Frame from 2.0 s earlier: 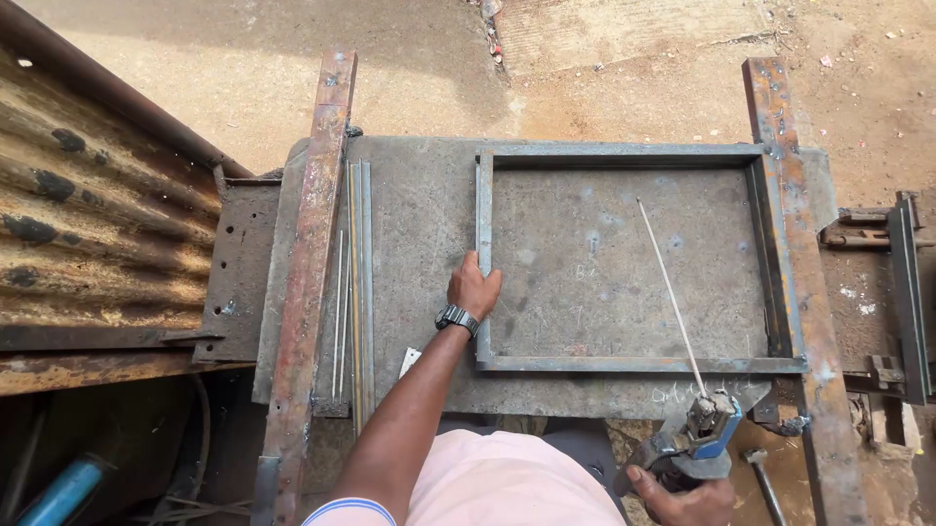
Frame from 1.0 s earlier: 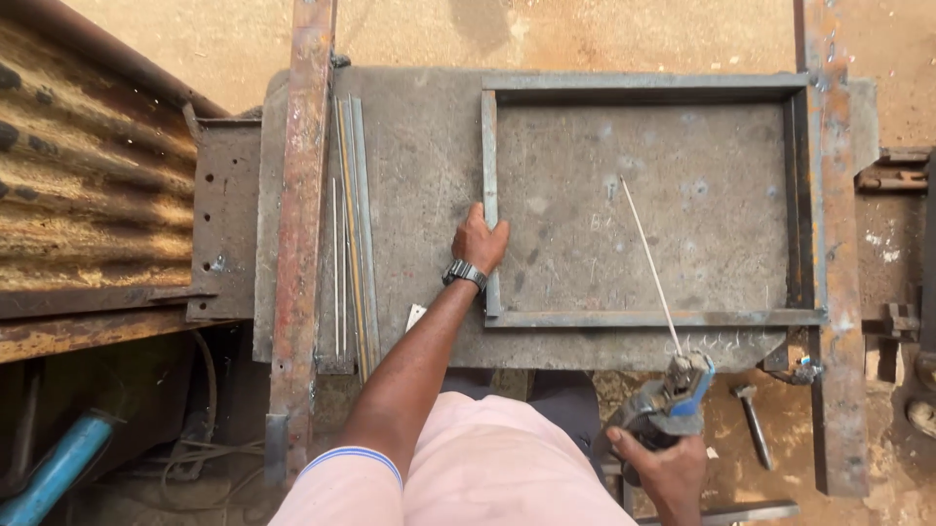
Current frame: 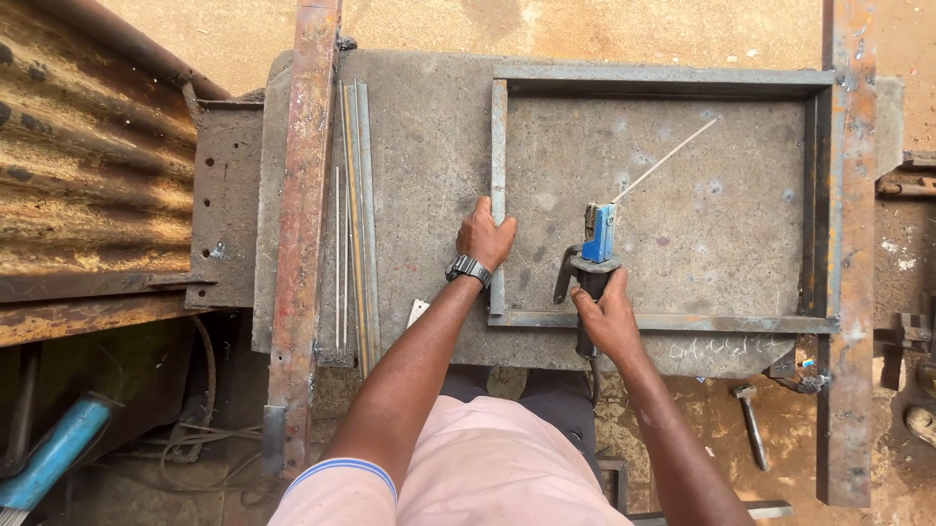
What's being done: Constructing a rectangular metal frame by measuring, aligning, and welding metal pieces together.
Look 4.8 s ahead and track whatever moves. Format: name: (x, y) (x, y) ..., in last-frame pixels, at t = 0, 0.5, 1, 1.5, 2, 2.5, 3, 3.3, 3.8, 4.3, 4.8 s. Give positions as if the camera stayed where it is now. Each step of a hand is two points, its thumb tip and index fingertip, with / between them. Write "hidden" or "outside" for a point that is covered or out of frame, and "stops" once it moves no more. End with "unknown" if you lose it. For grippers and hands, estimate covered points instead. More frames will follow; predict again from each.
blue and black welding electrode holder with rod: (594, 263) (592, 261) (594, 268) (599, 264) (597, 264) (592, 269) (598, 262) (590, 263) (596, 268) (617, 277) (668, 271)
right hand: (578, 290)/(605, 274) (578, 291)/(601, 271) (583, 295)/(607, 275) (581, 294)/(604, 277) (581, 292)/(607, 276) (579, 297)/(605, 270) (580, 292)/(602, 274) (576, 294)/(597, 275) (580, 298)/(601, 279) (592, 309)/(627, 280) (632, 296)/(656, 271)

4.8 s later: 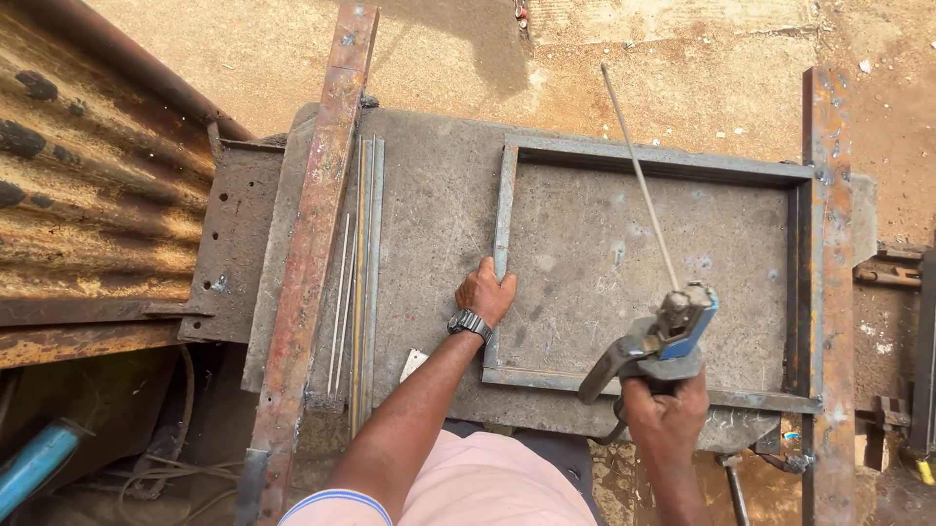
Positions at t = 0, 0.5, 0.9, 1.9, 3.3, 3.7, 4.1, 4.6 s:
blue and black welding electrode holder with rod: (665, 348) (663, 340) (654, 332) (575, 289) (622, 302) (586, 291) stops
right hand: (630, 369)/(654, 346) (636, 365)/(657, 342) (628, 357)/(644, 332) (534, 328)/(572, 302) (625, 300)/(604, 294) (545, 327)/(581, 309) stops

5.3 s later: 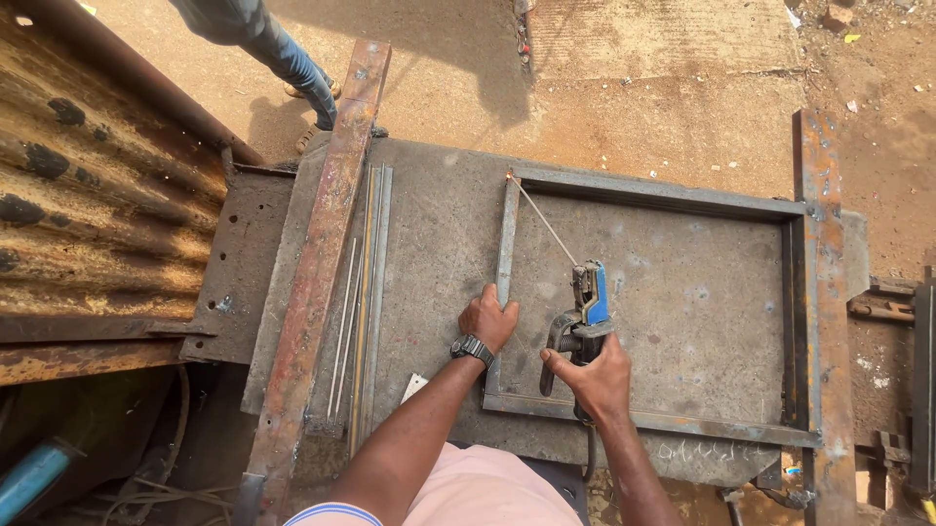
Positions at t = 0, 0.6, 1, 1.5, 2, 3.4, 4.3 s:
blue and black welding electrode holder with rod: (588, 321) (594, 325) (696, 423) outside outside outside outside
left hand: (513, 302)/(495, 298) (512, 300)/(493, 300) (528, 285)/(501, 283) (497, 264)/(496, 281) (509, 267)/(503, 277) (496, 271)/(499, 277) (491, 407)/(487, 402)
right hand: (548, 354)/(580, 335) (561, 355)/(593, 330) (642, 452)/(684, 417) outside outside outside outside

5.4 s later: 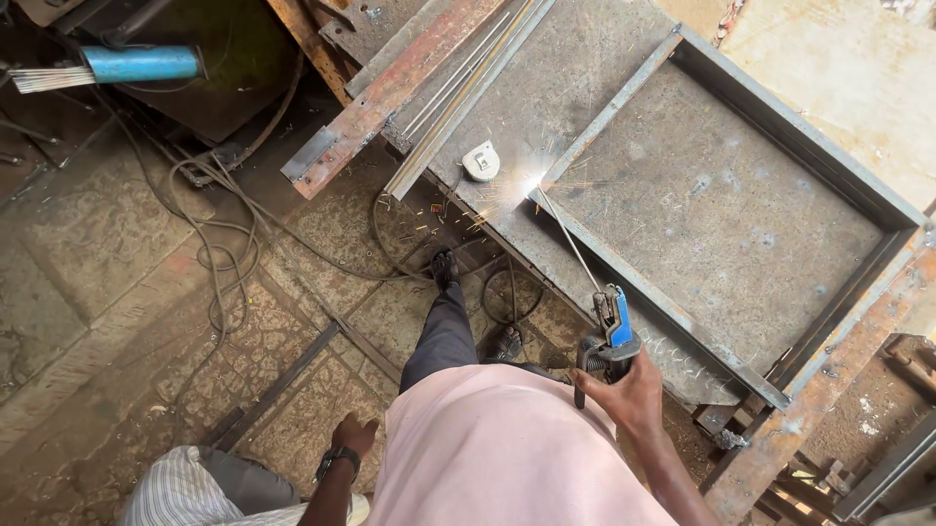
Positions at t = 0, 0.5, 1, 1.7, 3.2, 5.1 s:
blue and black welding electrode holder with rod: (614, 339) (649, 347) (642, 342) (618, 342) (609, 350) outside
left hand: (377, 421)/(355, 414) (379, 399)/(360, 392) (376, 408)/(358, 406) (378, 415)/(362, 414) (384, 410)/(370, 407) (413, 339)/(402, 326)
right hand: (573, 378)/(607, 340) (616, 360)/(635, 336) (613, 365)/(631, 340) (578, 380)/(615, 339) (568, 386)/(617, 330) outside

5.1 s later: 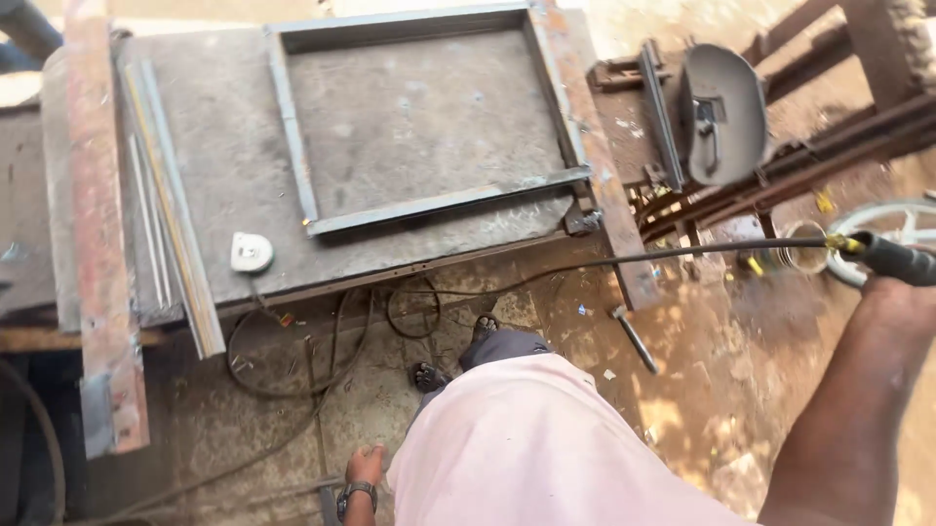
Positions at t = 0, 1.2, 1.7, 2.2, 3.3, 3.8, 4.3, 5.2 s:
blue and black welding electrode holder with rod: (899, 260) (640, 271) hidden hidden hidden hidden hidden hidden
white and green tape measure: (250, 253) hidden hidden (525, 41) hidden (661, 201) (686, 174) (669, 156)
right hand: outside (644, 261)/(644, 259) unknown

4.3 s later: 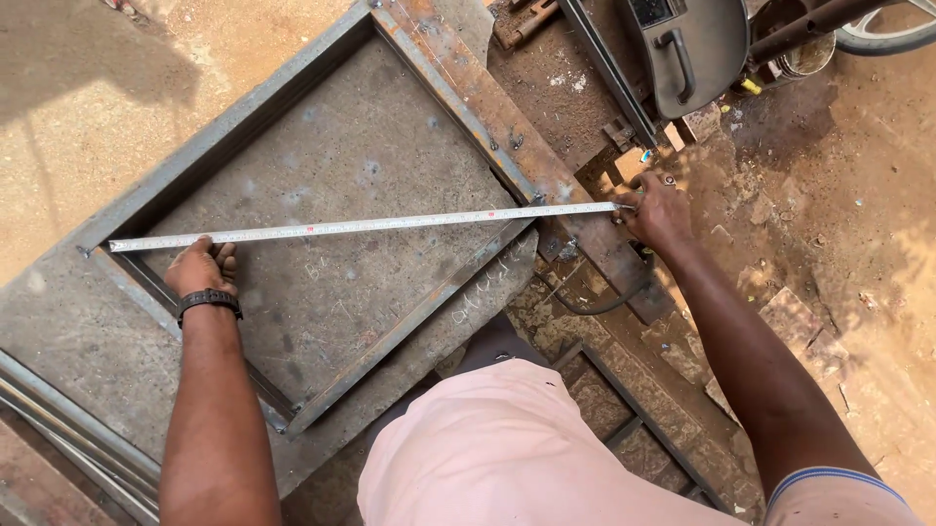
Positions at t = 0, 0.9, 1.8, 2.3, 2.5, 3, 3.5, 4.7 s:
white and green tape measure: (629, 207) (605, 215) (277, 507) (276, 511) (278, 496) (253, 501) (246, 496) (262, 494)
left hand: (203, 238)/(206, 239) (213, 254)/(217, 253) (280, 486)/(273, 483) (281, 494)/(277, 494) (279, 484)/(271, 486) (255, 492)/(251, 492) (250, 490)/(247, 488) (265, 481)/(247, 481)
right hand: (616, 218)/(615, 206) (589, 229)/(585, 212) (318, 234)/(325, 246) (316, 233)/(322, 242) (320, 223)/(324, 231) (316, 219)/(322, 226) (307, 223)/(314, 232) (314, 318)/(317, 319)

